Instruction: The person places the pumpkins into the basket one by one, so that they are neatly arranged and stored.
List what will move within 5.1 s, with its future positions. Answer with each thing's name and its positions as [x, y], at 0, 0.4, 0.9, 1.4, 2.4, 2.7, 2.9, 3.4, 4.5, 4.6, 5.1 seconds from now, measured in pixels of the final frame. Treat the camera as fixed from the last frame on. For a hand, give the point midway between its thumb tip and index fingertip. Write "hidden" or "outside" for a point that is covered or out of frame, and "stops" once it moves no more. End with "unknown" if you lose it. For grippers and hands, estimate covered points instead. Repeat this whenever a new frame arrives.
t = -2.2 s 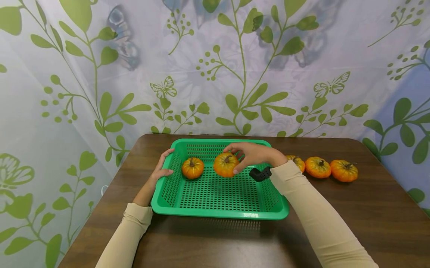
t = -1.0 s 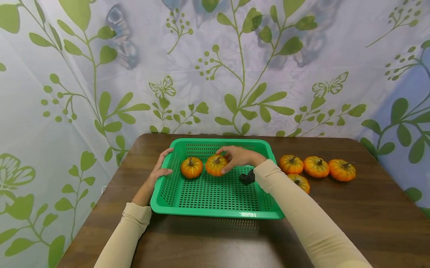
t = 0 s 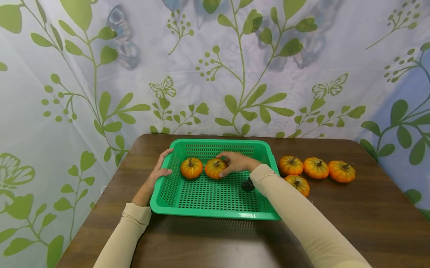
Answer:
right hand: [220, 167] [219, 166] [219, 165] [223, 166] [230, 152] [234, 150] [238, 149] [252, 147] [286, 156] [289, 157] [299, 166]

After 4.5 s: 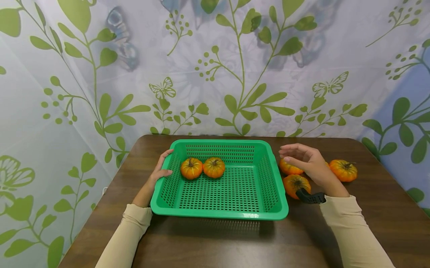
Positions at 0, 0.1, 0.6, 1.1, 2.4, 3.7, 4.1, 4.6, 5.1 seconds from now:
small orange pumpkin: [296, 187] [296, 187] [296, 187] [296, 187] [297, 185] [299, 182] [301, 179] [301, 174] [298, 170]
right hand: [286, 155] [289, 157] [299, 165] [305, 171] [304, 185] [307, 183] [308, 180] [309, 173] [305, 169]

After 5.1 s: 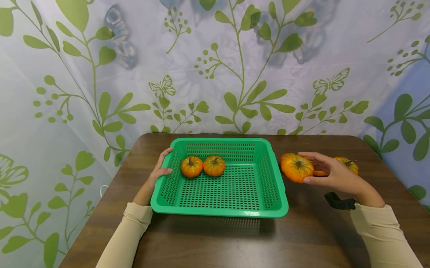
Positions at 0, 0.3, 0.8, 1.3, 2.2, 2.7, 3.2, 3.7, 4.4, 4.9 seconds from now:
small orange pumpkin: [298, 168] [293, 166] [287, 164] [278, 161] [262, 159] [255, 159] [247, 158] [241, 158] [238, 159] [236, 162]
right hand: [306, 167] [302, 165] [295, 163] [286, 160] [271, 158] [263, 158] [254, 156] [246, 156] [242, 157] [240, 159]

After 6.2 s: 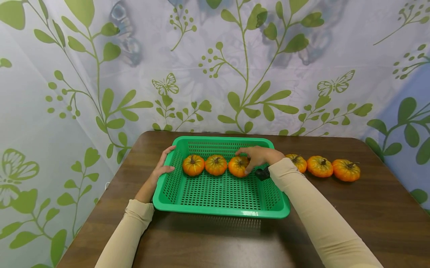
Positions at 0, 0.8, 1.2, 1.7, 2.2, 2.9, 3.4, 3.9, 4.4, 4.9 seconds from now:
right hand: [243, 164] [248, 155] [252, 152] [261, 147] [271, 143] [286, 146] [297, 146] [312, 146] [331, 147] [353, 149]

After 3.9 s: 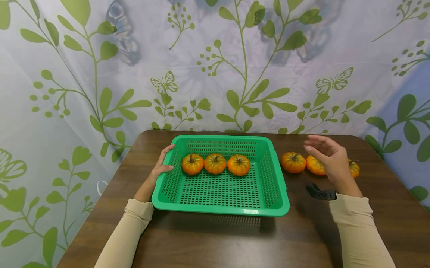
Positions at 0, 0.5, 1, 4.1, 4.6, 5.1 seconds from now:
small orange pumpkin: [353, 169] [353, 169] [353, 169] [356, 154] [355, 148] [345, 146]
right hand: [311, 143] [330, 145] [353, 147] [364, 154] [362, 148] [351, 146]

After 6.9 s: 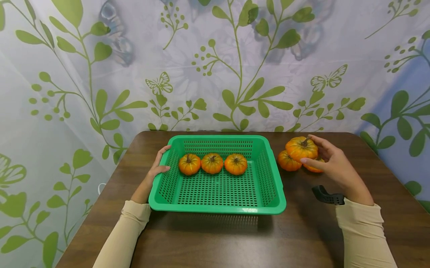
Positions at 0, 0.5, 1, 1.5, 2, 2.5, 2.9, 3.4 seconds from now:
small orange pumpkin: [302, 150] [295, 151] [286, 155] [278, 161] [270, 167] [260, 170] [250, 170] [238, 171]
right hand: [309, 147] [303, 149] [294, 153] [284, 160] [276, 165] [265, 167] [255, 168] [242, 168]

